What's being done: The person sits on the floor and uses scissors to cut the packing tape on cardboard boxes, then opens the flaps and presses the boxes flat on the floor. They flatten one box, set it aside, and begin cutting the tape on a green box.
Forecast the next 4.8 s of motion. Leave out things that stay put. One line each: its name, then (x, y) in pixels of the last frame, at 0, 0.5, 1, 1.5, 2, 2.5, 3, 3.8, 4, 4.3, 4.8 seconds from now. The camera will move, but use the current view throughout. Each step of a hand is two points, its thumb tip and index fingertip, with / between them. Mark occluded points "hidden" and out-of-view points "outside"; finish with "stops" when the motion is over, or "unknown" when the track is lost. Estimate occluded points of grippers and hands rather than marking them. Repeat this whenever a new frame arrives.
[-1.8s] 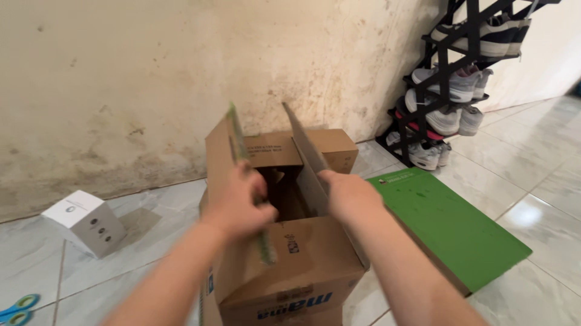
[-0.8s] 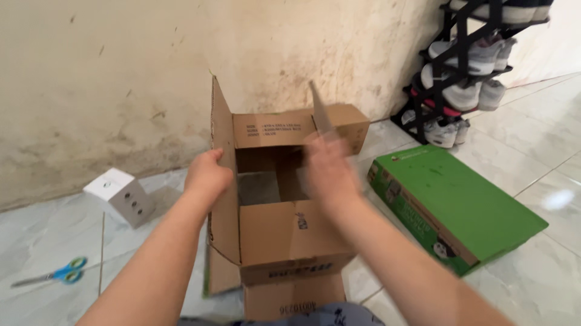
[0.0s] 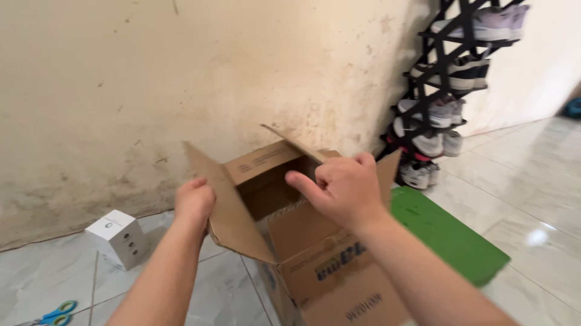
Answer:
large brown Mama Lime cardboard box: (300, 231) (308, 237) (300, 230) (306, 206) (355, 202) (475, 230) outside outside outside outside outside
left hand: (211, 191)/(208, 177) (240, 212)/(232, 196) (251, 237)/(256, 202) (219, 252)/(206, 213) (262, 226)/(231, 231) (322, 205)/(321, 174) (435, 236)/(438, 194) outside/(437, 315) (415, 325)/(413, 307) (386, 290)/(376, 270) outside/(471, 318)
right hand: (292, 184)/(326, 190) (361, 176)/(373, 155) (374, 171)/(382, 131) (391, 150)/(388, 95) (449, 145)/(435, 83) outside outside outside outside outside outside

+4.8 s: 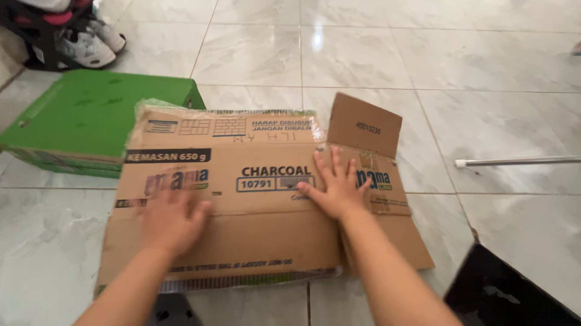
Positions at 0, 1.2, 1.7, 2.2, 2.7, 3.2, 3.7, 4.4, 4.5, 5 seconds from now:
large brown Mama Lime cardboard box: (259, 195) (282, 174) (316, 168) (303, 128) (282, 113) (268, 119) hidden hidden hidden hidden
green cardboard box: (95, 122) (95, 122) (95, 122) (95, 122) (95, 122) (95, 122) (95, 122) (106, 129) (100, 141) (70, 189)
left hand: (203, 207)/(186, 175) (168, 187)/(170, 196) (288, 243)/(289, 240) (289, 224)/(285, 168) (299, 199)/(280, 150) (286, 192)/(272, 158) (7, 151)/outside (53, 173)/outside (42, 164)/outside outside
right hand: (298, 188)/(318, 153) (325, 231)/(349, 232) (358, 178)/(370, 168) (334, 165)/(340, 144) (333, 134)/(331, 123) (282, 159)/(299, 139) (136, 107)/(168, 82) (113, 172)/(80, 149) (113, 181)/(76, 158) (103, 201)/(62, 198)

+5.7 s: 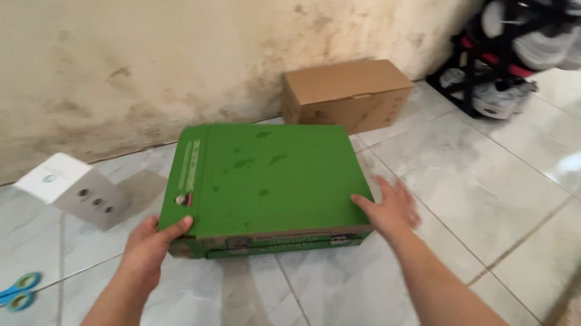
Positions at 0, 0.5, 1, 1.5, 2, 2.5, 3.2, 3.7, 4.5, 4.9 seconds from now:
green cardboard box: (268, 188) (256, 168) (294, 191) (294, 192) (289, 188) (299, 190) (241, 181) (278, 163) (319, 158) (295, 185)
left hand: (186, 220)/(183, 216) (174, 156)/(179, 127) (206, 200)/(210, 164) (191, 185)/(201, 150) (183, 160)/(207, 147) (190, 173)/(199, 136) (216, 244)/(197, 159) (128, 167)/(120, 137) (195, 209)/(158, 104) (162, 204)/(156, 154)
right hand: (354, 195)/(365, 185) (260, 176)/(285, 116) (277, 145)/(264, 144) (285, 179)/(259, 179) (235, 272)/(233, 196) (366, 144)/(390, 74) (246, 43)/(275, 50) (462, 143)/(449, 122) (285, 265)/(256, 112) (283, 286)/(223, 151)

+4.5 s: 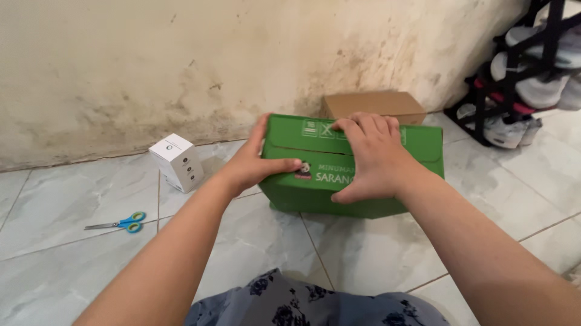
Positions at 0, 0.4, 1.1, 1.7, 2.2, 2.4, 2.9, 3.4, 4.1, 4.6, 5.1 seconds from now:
green cardboard box: (350, 165) (330, 186) (288, 163) (297, 176) (310, 178) (312, 183) (311, 193) (304, 189) (268, 175) (259, 164) (311, 166)
left hand: (295, 166)/(272, 116) (268, 168)/(259, 144) (263, 186)/(225, 128) (270, 201)/(254, 132) (266, 202)/(260, 137) (261, 202)/(262, 137) (256, 190)/(259, 131) (294, 148)/(274, 144) (245, 159)/(238, 157) (235, 136)/(217, 141) (154, 119)/(146, 110)
right hand: (337, 198)/(332, 122) (334, 211)/(309, 141) (295, 165)/(295, 141) (309, 147)/(313, 124) (317, 148)/(302, 132) (307, 154)/(281, 139) (310, 154)/(300, 132) (306, 146)/(308, 142) (274, 133)/(291, 107) (237, 169)/(247, 134) (162, 140)/(168, 108)

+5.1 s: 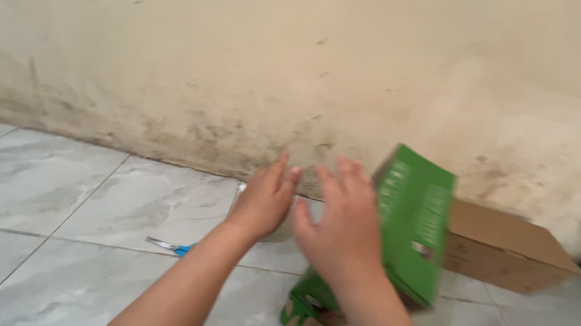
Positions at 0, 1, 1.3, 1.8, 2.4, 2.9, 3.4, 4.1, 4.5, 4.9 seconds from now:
green cardboard box: (399, 235) (399, 235) (399, 235) (399, 235) (399, 235) (378, 299) (476, 311) (426, 276) (424, 286) (416, 298)
blue-handled scissors: (177, 249) (189, 241) (196, 239) (314, 161) outside outside outside outside outside outside
left hand: (296, 170)/(284, 153) (186, 259)/(183, 239) (196, 240)/(192, 230) (316, 165)/(319, 181) outside outside outside outside/(507, 300) outside/(524, 291) outside
right hand: (303, 203)/(322, 170) (190, 259)/(188, 243) (199, 249)/(198, 234) (319, 189)/(321, 154) outside outside outside outside outside outside

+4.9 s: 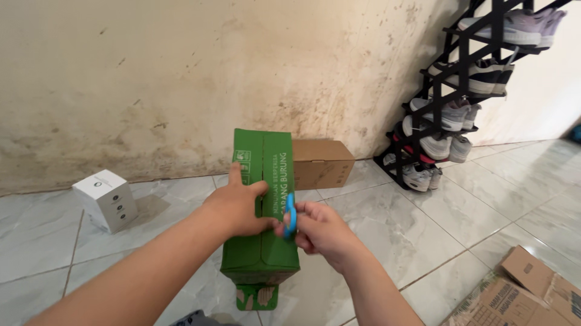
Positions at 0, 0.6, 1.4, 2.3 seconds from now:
green cardboard box: (261, 208) (267, 211) (262, 210) (249, 218)
blue-handled scissors: (290, 206) (269, 193) (260, 168) (248, 180)
left hand: (270, 227)/(261, 191) (277, 234)/(266, 190) (257, 241)/(252, 188) (214, 232)/(241, 205)
right hand: (288, 216)/(283, 219) (279, 193)/(283, 207) (263, 166)/(260, 178) (261, 188)/(265, 198)

